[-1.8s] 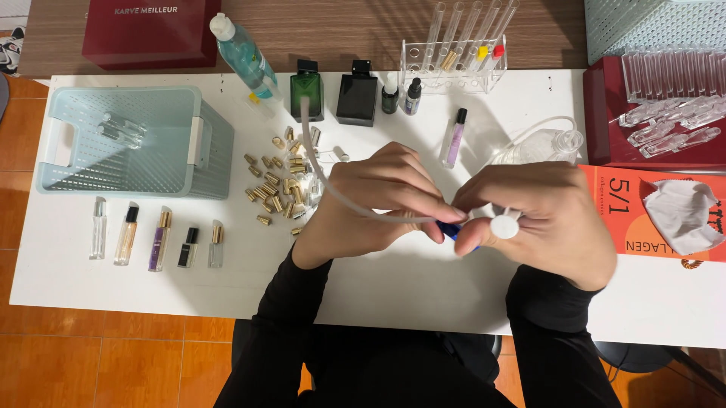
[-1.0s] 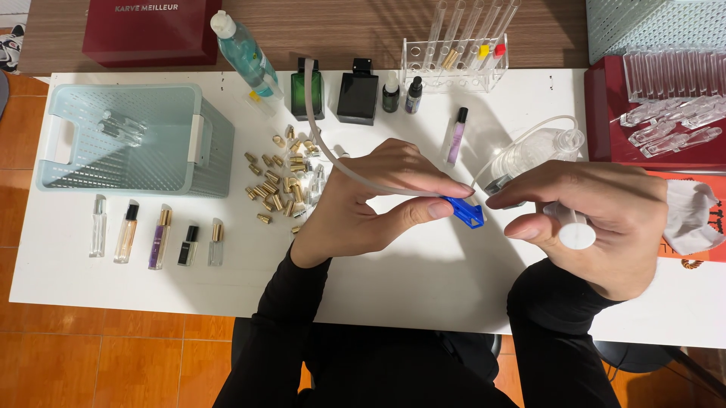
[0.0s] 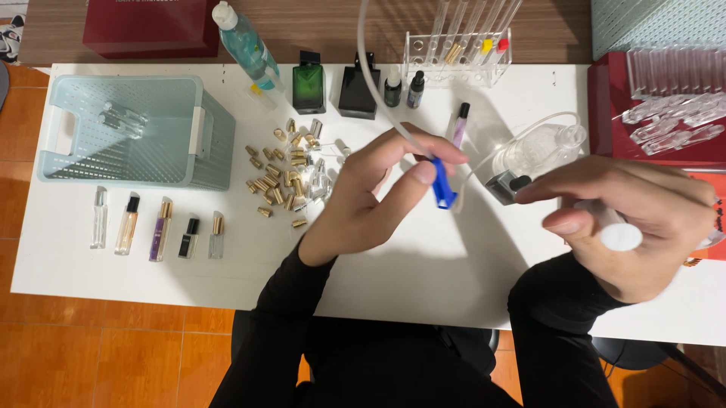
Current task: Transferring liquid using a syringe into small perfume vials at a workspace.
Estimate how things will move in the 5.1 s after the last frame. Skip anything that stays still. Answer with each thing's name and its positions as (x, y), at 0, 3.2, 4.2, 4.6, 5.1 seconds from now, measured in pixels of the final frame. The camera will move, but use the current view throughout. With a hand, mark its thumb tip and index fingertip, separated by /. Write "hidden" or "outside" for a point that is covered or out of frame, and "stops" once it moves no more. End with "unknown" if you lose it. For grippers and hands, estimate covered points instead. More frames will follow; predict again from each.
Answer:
clear plastic syringe with white plunger: (605, 222) hidden (676, 99) (672, 99) (683, 98)
thin clear tube with blue clamp: (441, 185) (414, 188) stops
clear square glass perfume vial: hidden (446, 201) (451, 185) (454, 184) (458, 186)
left hand: (428, 175)/(450, 167) (456, 230)/(451, 192) (458, 210)/(449, 171) (461, 208)/(451, 172) (465, 210)/(457, 176)

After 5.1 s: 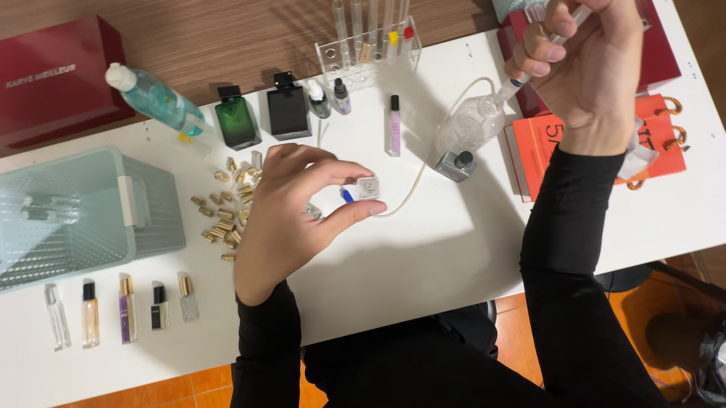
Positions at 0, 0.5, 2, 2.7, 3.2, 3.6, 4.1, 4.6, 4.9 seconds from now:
clear plastic syringe with white plunger: (541, 53) (526, 112) (447, 131) (434, 144) (432, 143) stops
clear square glass perfume vial: (366, 188) (378, 183) (390, 183) (388, 188) stops
left hand: (380, 209)/(362, 179) (391, 203)/(377, 173) (405, 206)/(387, 172) (404, 214)/(385, 179) (403, 210)/(383, 180) (403, 210)/(383, 176) stops
right hand: (597, 1)/(585, 54) (623, 54)/(579, 102) (482, 85)/(469, 96) (475, 94)/(472, 103) (475, 96)/(474, 113) (477, 97)/(474, 114) (476, 99)/(470, 115) stops

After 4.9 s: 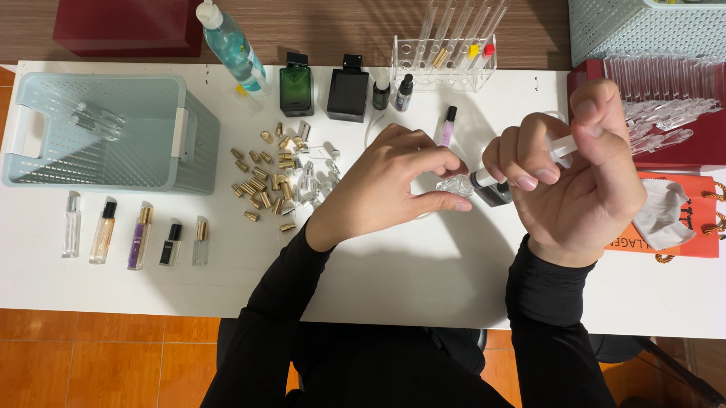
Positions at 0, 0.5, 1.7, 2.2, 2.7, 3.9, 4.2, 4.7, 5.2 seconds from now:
clear plastic syringe with white plunger: (525, 160) (525, 161) (516, 149) (463, 168) hidden hidden (402, 182) stops
clear square glass perfume vial: (455, 185) (454, 185) (450, 183) (376, 133) (342, 121) (350, 126) (360, 131) (424, 177) (434, 177)
silver spray pump head: hidden hidden hidden hidden hidden hidden hidden (525, 175) (479, 153)
left hand: (466, 214)/(455, 175) (465, 214)/(453, 174) (461, 213)/(449, 172) (388, 155)/(377, 126) (354, 144)/(335, 109) (362, 150)/(341, 116) (372, 158)/(351, 118) (434, 205)/(425, 165) (444, 202)/(433, 163)
right hand: (592, 126)/(578, 138) (593, 127)/(576, 141) (513, 145)/(552, 104) (472, 156)/(482, 131) (385, 176)/(377, 155) (365, 187)/(360, 175) (392, 162)/(388, 142) (500, 177)/(517, 161) (473, 157)/(477, 122)

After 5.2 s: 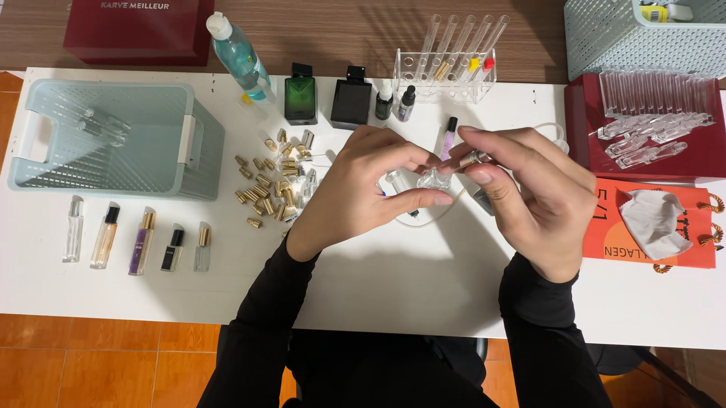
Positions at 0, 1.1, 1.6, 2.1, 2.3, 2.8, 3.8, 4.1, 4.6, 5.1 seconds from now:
clear square glass perfume vial: (433, 180) (430, 167) (428, 166) (428, 167) (427, 168) (430, 167) (425, 163) (426, 159) (426, 160) (416, 142)
silver spray pump head: (476, 158) (447, 152) (447, 153) (446, 155) (445, 156) (447, 155) (443, 152) (443, 148) (444, 150) (431, 123)
left hand: (444, 205)/(433, 167) (441, 191)/(424, 158) (442, 190)/(424, 156) (441, 191)/(421, 159) (438, 191)/(421, 158) (442, 192)/(424, 160) (439, 188)/(420, 157) (438, 186)/(420, 153) (438, 185)/(420, 152) (428, 166)/(399, 130)
right hand: (470, 161)/(474, 128) (443, 165)/(452, 135) (437, 168)/(471, 109) (443, 168)/(462, 119) (435, 174)/(463, 112) (437, 169)/(462, 125) (432, 170)/(440, 140) (430, 166)/(440, 139) (438, 166)/(442, 138) (426, 142)/(412, 123)

